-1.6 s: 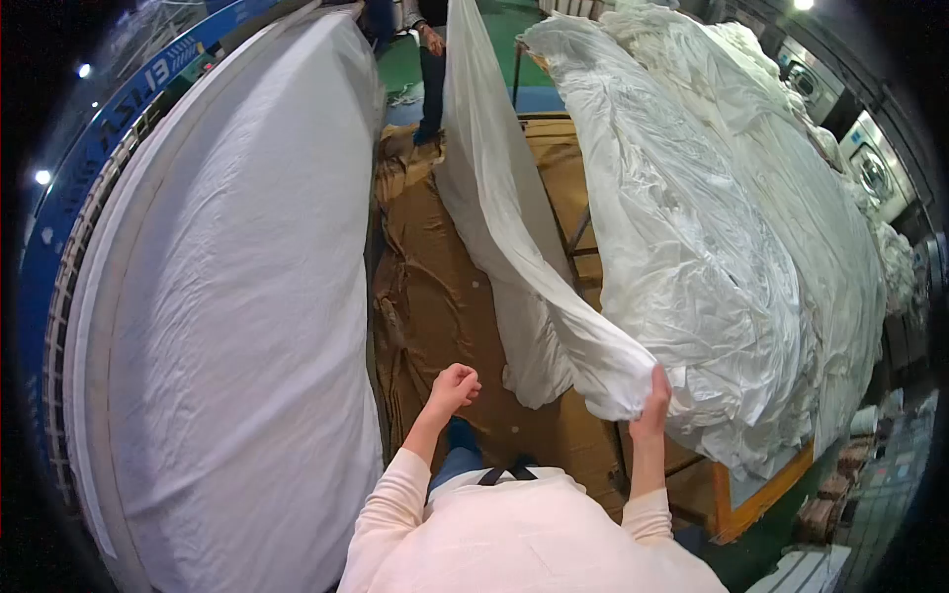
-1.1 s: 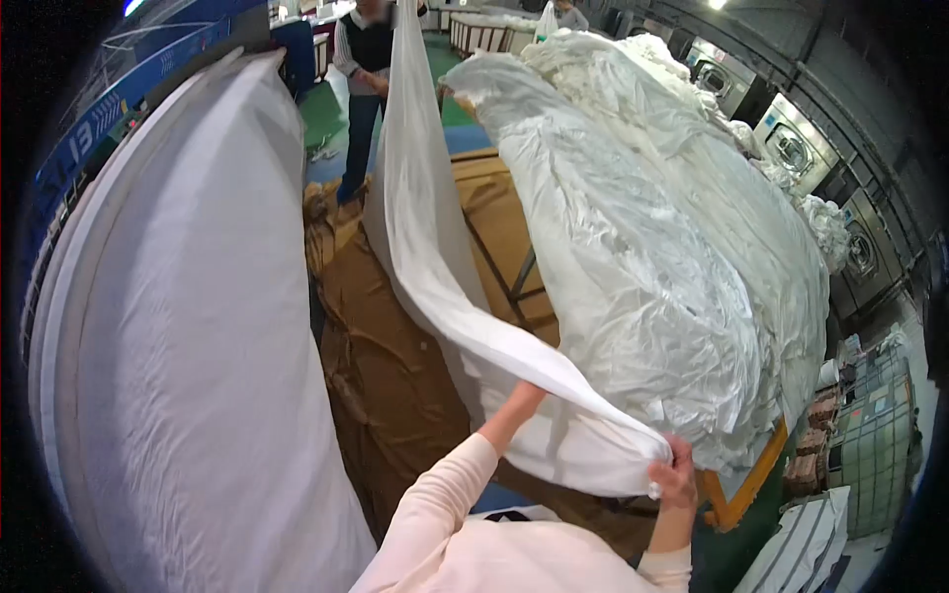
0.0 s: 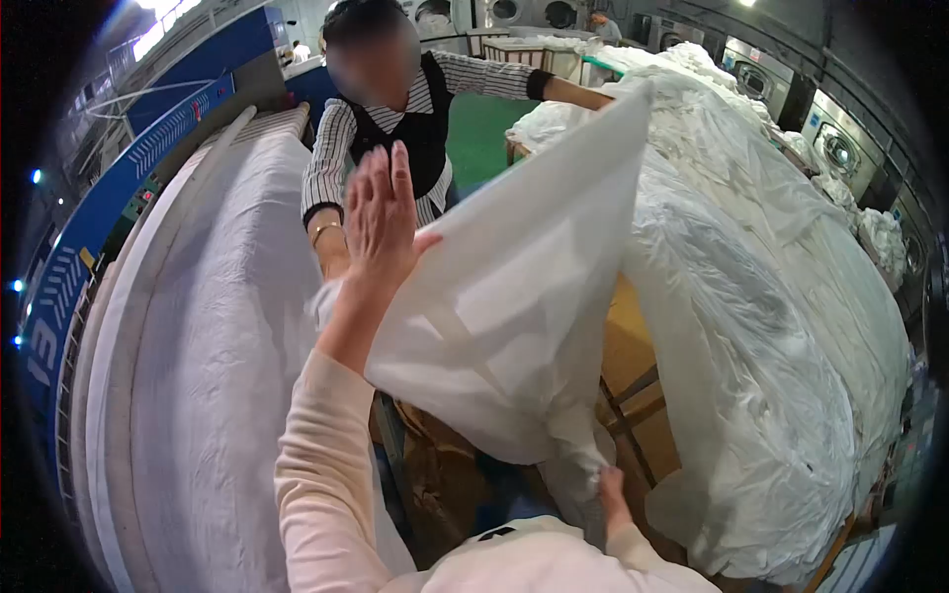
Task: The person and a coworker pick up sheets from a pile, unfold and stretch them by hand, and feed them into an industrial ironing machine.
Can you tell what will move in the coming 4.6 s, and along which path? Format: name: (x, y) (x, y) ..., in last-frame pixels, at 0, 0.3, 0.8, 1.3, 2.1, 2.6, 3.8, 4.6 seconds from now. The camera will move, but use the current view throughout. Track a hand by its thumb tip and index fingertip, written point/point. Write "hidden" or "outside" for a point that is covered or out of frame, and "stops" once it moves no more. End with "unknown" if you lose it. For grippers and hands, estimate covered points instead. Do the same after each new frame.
white bed sheet: (512, 296) (564, 270) (458, 211) (432, 188) (328, 190) (286, 126) (337, 402) (562, 390)
left hand: (433, 233)/(402, 147) (475, 333)/(476, 345) (440, 394)/(439, 374) (438, 370)/(435, 358) (98, 322)/(66, 310) unknown
right hand: (601, 464)/(597, 464) (526, 345)/(518, 348) (389, 63)/(393, 62) (396, 59)/(399, 56) (464, 358)/(470, 337) (402, 257)/(410, 234) (720, 332)/(714, 323) (721, 446)/(719, 445)

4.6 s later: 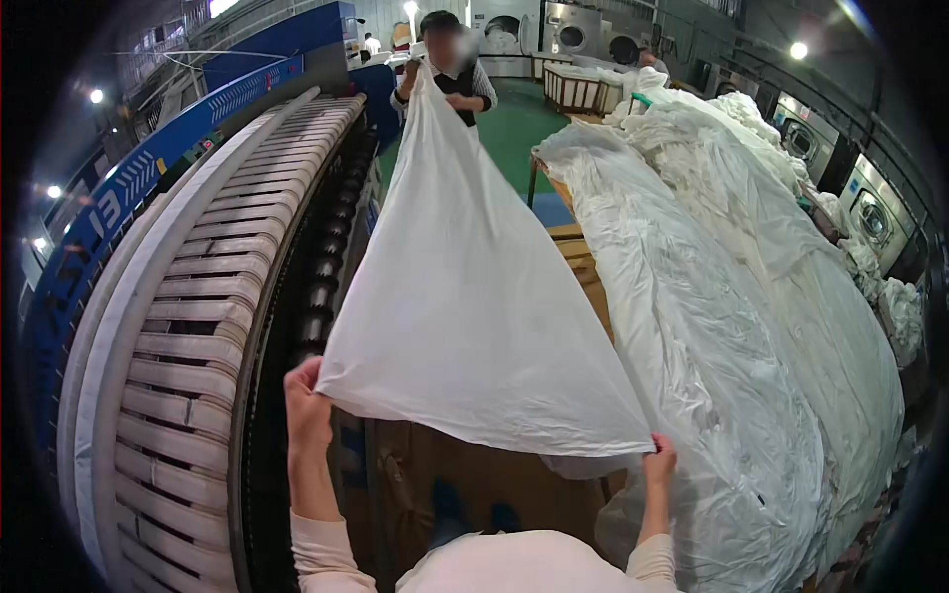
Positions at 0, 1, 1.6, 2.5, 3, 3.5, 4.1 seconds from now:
white bed sheet: (467, 304) (277, 423) hidden outside outside outside outside
right hand: (652, 441)/(651, 441) (419, 483)/(439, 461) unknown

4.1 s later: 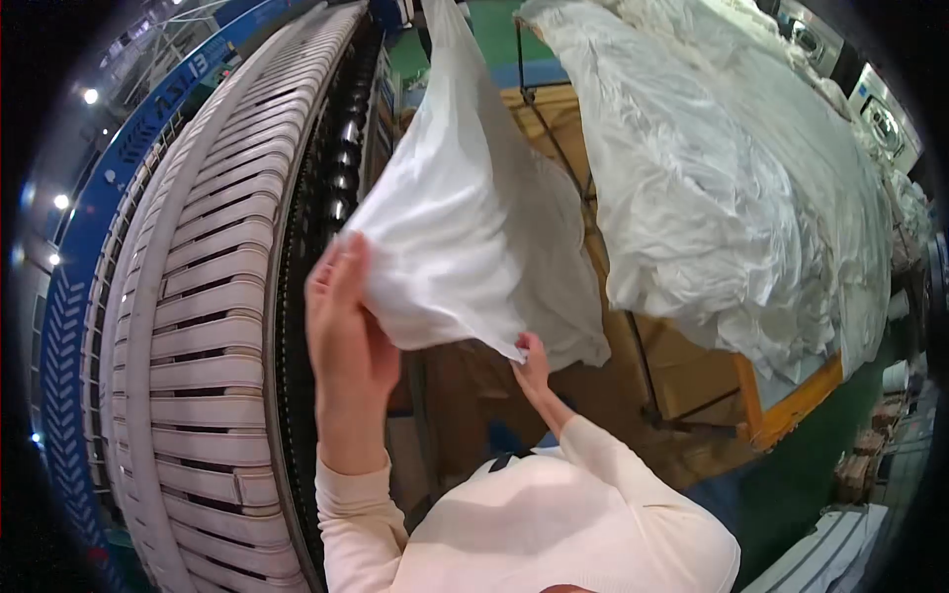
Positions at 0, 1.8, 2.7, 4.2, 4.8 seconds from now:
white bed sheet: (474, 215) (541, 137) (313, 366) (309, 311) (303, 333)
left hand: (355, 237)/(383, 218) outside (141, 491)/(145, 504) (219, 531)/(193, 517) (376, 511)/(361, 500)
right hand: (514, 354)/(522, 338) (621, 315)/(616, 311) (609, 464)/(622, 464) (421, 485)/(416, 481) (406, 500)/(403, 494)

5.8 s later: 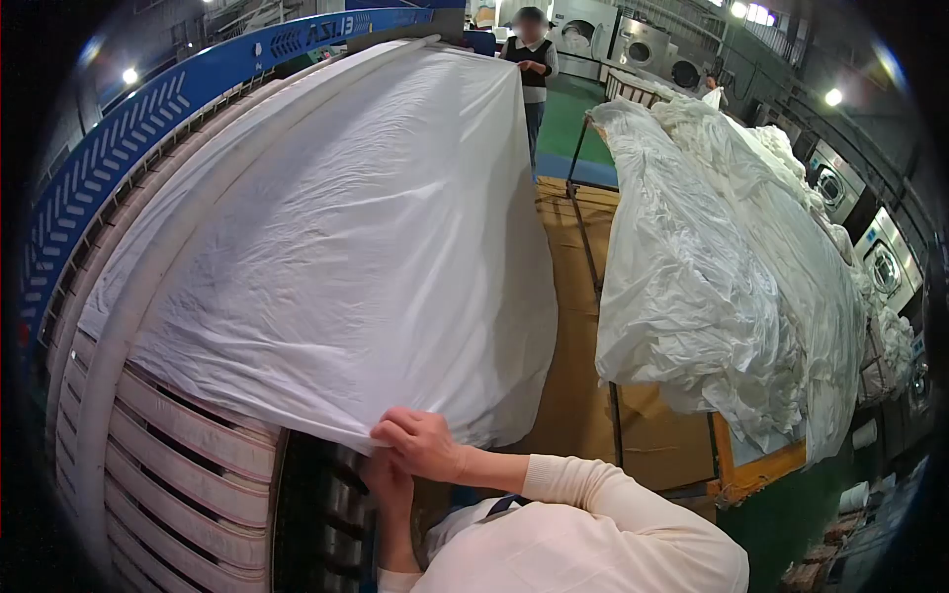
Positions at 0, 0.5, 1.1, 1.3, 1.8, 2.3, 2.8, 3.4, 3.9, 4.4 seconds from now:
white bed sheet: (371, 245) (362, 240) (309, 218) (308, 228) (336, 222) (359, 230) (435, 250) (454, 208) (459, 184) (463, 167)
left hand: (404, 448)/(400, 445) (392, 428)/(383, 419) (396, 467)/(380, 454) (387, 443)/(370, 432) (396, 469)/(386, 463) (413, 438)/(402, 433) (388, 468)/(385, 467) (356, 440)/(352, 453) unknown
right hand: (389, 445)/(380, 434) (330, 441)/(328, 431) (250, 299)/(239, 290) (339, 352)/(331, 348) (482, 424)/(477, 423) (455, 438)/(450, 448) (544, 419)/(555, 406) (589, 385)/(589, 384) unknown

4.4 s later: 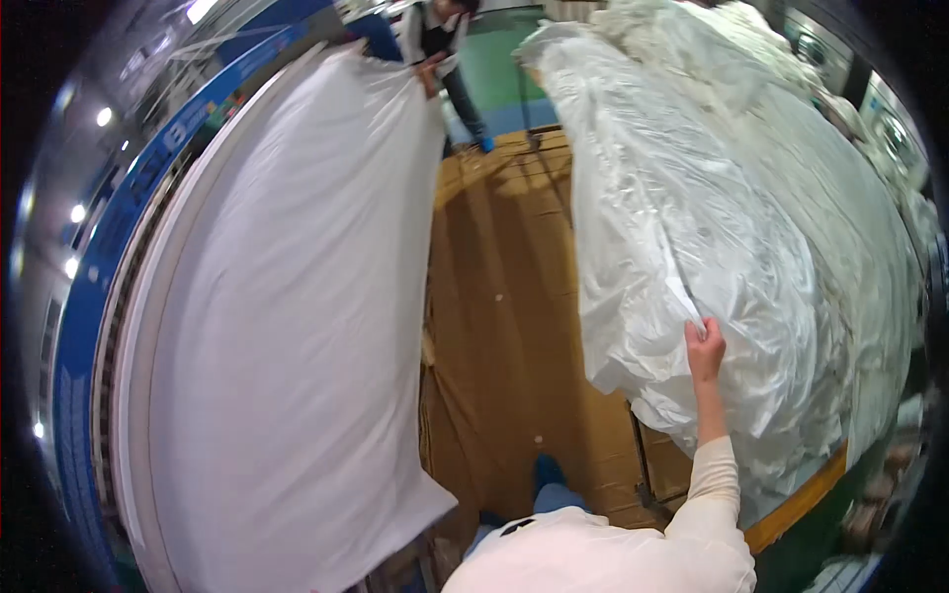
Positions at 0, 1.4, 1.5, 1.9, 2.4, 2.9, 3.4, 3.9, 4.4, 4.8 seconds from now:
white bed sheet: (289, 311) (276, 352) (265, 350) (181, 327) stops
white bed sheet: (675, 230) (590, 443) (577, 435) (595, 434) (663, 322) (697, 261) (641, 240) (666, 262) (477, 293) (296, 332)
left hand: (310, 591)/(309, 589) (352, 571)/(344, 567) (354, 571)/(347, 566) (391, 573)/(391, 567) (223, 510)/(229, 495) (537, 347)/(540, 364) (393, 344)/(394, 345) (370, 346)/(373, 339) (253, 420)/(252, 396) (214, 466)/(210, 441)
right hand: (689, 323)/(698, 324) (548, 349)/(555, 368) (535, 350)/(534, 364) (547, 351)/(547, 373) (540, 335)/(543, 355) (533, 396)/(540, 381) (775, 373)/(809, 353) (790, 352)/(788, 352) (474, 387)/(468, 375) (318, 522)/(313, 507)

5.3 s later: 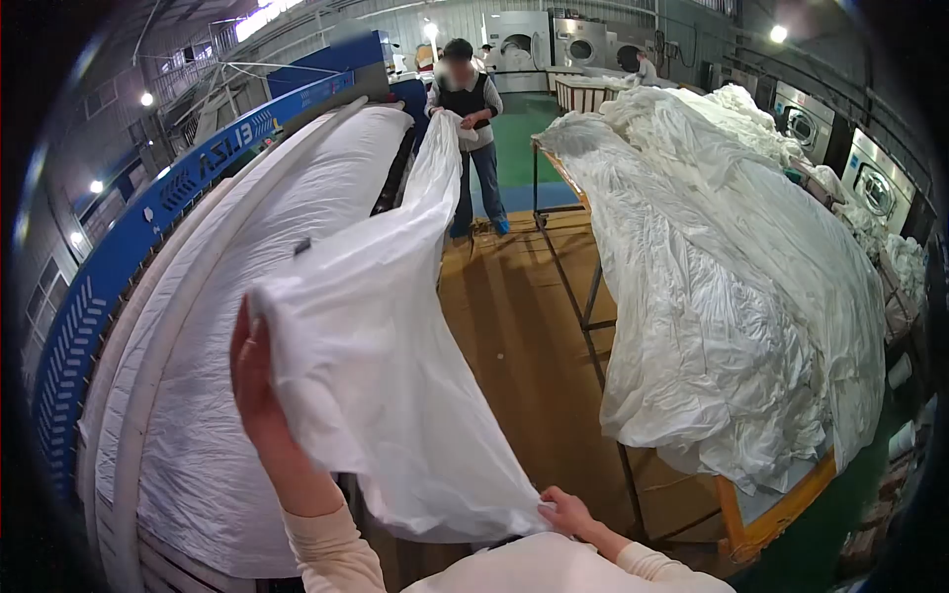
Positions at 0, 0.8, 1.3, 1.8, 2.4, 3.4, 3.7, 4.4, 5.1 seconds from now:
white bed sheet: (400, 319) (503, 293) (500, 339) (433, 452) (296, 460) (234, 476) (215, 468) (261, 539) (269, 491)
left hand: (252, 334)/(264, 288) (520, 400)/(519, 379) (499, 508)/(509, 503) (343, 561)/(355, 572) (142, 545)/(145, 560) outside outside outside outside
right hand: (540, 511)/(544, 502) (562, 472)/(566, 458) (679, 457)/(678, 437) (607, 579)/(622, 566) outside outside outside outside outside

